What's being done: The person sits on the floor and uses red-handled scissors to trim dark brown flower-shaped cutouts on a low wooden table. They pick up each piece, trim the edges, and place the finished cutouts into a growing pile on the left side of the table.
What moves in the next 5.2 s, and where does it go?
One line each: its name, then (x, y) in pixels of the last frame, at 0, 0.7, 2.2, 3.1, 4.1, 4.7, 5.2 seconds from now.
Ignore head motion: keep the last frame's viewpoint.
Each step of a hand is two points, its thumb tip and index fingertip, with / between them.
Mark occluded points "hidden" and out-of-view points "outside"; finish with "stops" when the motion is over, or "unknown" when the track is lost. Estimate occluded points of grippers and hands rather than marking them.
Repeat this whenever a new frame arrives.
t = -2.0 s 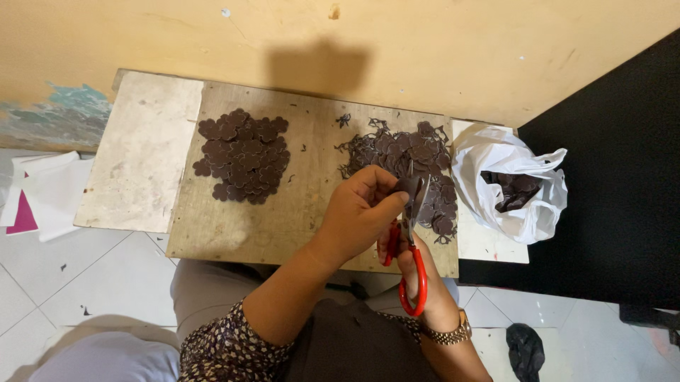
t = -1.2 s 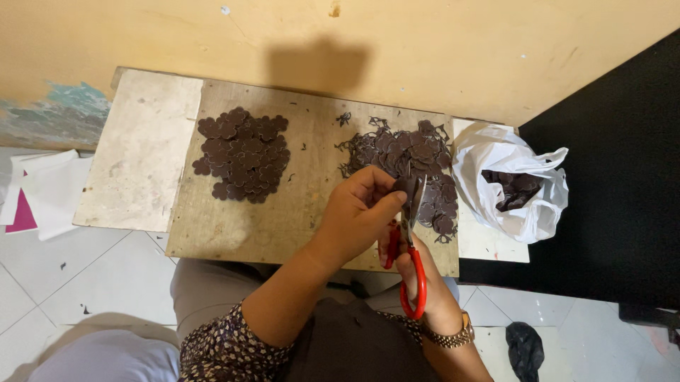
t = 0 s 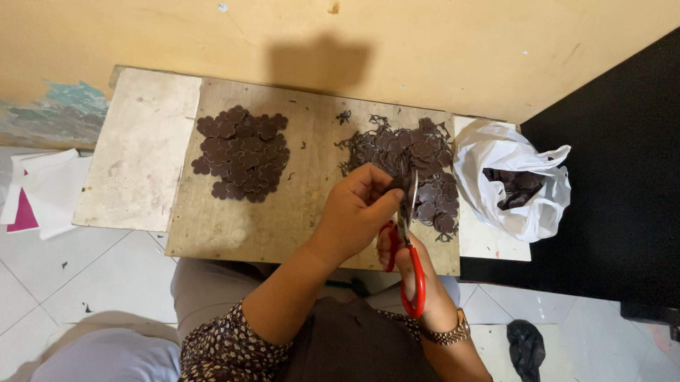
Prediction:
right hand: (409, 253)/(381, 253) (401, 249)/(376, 241) (413, 253)/(382, 243) (416, 262)/(380, 250) (410, 247)/(384, 246) (411, 234)/(387, 241) (408, 231)/(387, 245)

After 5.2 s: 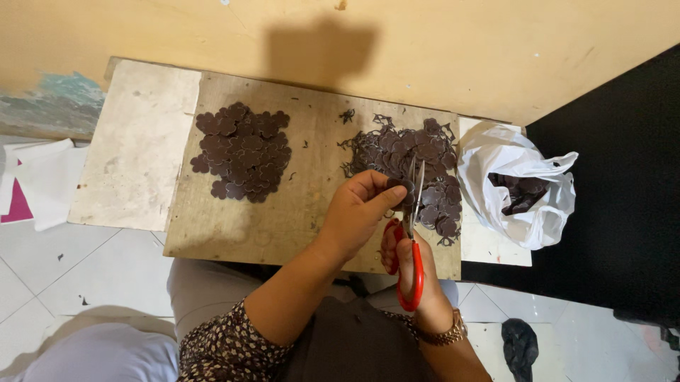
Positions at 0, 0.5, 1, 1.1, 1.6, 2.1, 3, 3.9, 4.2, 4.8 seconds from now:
red-handled scissors: (410, 233) (413, 233) (419, 254) (418, 256) (416, 259) (414, 259) (412, 257) (453, 203) (435, 212) (431, 207)
dark brown flower-shaped cutout: (399, 192) (399, 190) (414, 195) (412, 195) (411, 203) (407, 206) (407, 195) (457, 128) (442, 146) (437, 154)
left hand: (399, 191)/(397, 192) (395, 193)/(397, 189) (406, 206)/(409, 191) (406, 204)/(407, 193) (408, 212)/(403, 202) (404, 214)/(389, 182) (392, 203)/(386, 193) (456, 137)/(430, 92) (442, 158)/(416, 123) (436, 169)/(409, 142)
right hand: (413, 239)/(390, 250) (415, 244)/(392, 253) (421, 278)/(389, 267) (418, 279)/(389, 267) (413, 285)/(394, 263) (413, 284)/(397, 272) (413, 279)/(396, 273) (456, 242)/(396, 197) (424, 247)/(388, 192) (429, 225)/(398, 187)

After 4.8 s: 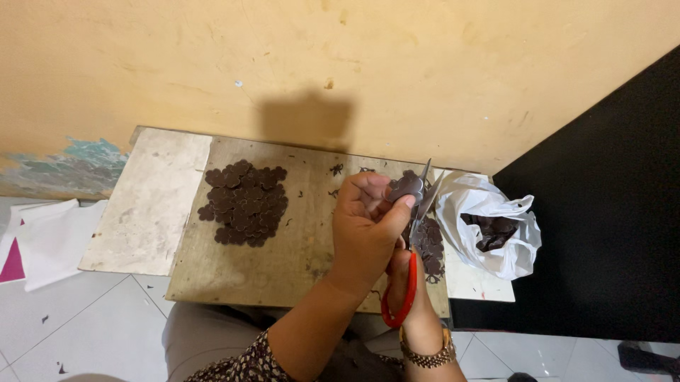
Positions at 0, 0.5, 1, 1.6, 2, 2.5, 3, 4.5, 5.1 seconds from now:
red-handled scissors: (410, 240) (410, 239) (409, 253) stops
dark brown flower-shaped cutout: (406, 190) (404, 192) (405, 199) (406, 201) (404, 199) (413, 198) (411, 200) (406, 211) (401, 204)
left hand: (407, 201)/(384, 182) (403, 202)/(386, 188) (403, 205)/(396, 194) (404, 209)/(396, 199) (401, 208)/(392, 197) (409, 208)/(400, 217) (405, 209)/(397, 213) (405, 217)/(401, 211) (403, 211)/(394, 203)
right hand: (409, 253)/(382, 225) (412, 252)/(375, 254) (404, 269)/(375, 247) (412, 271)/(381, 260) (413, 269)/(389, 269) (413, 262)/(386, 252) (417, 262)/(385, 255) (414, 273)/(381, 256) (412, 269)/(384, 261)

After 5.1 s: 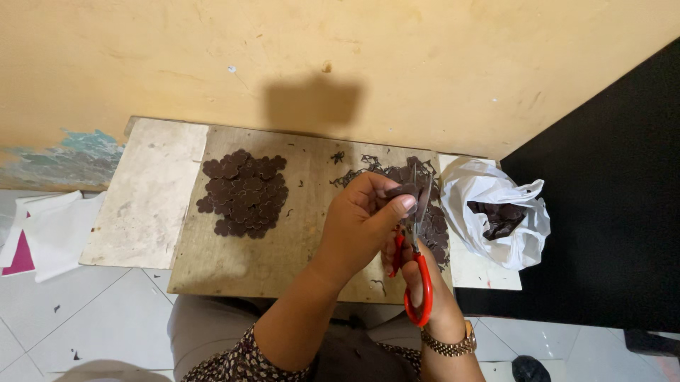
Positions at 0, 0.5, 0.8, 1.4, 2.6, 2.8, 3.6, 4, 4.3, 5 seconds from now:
left hand: (405, 202)/(396, 194) (402, 204)/(397, 200) (397, 199)/(395, 191) (385, 193)/(393, 181) (391, 205)/(383, 173) (390, 201)/(382, 171) (396, 201)/(395, 206) (395, 197)/(393, 204) (400, 199)/(398, 208) (389, 193)/(388, 201)
right hand: (415, 263)/(386, 253) (409, 263)/(378, 244) (400, 263)/(377, 252) (402, 266)/(377, 251) (398, 259)/(382, 251) (399, 258)/(385, 252) (408, 257)/(374, 234) (408, 260)/(376, 231) (412, 257)/(381, 229) (410, 260)/(380, 254)

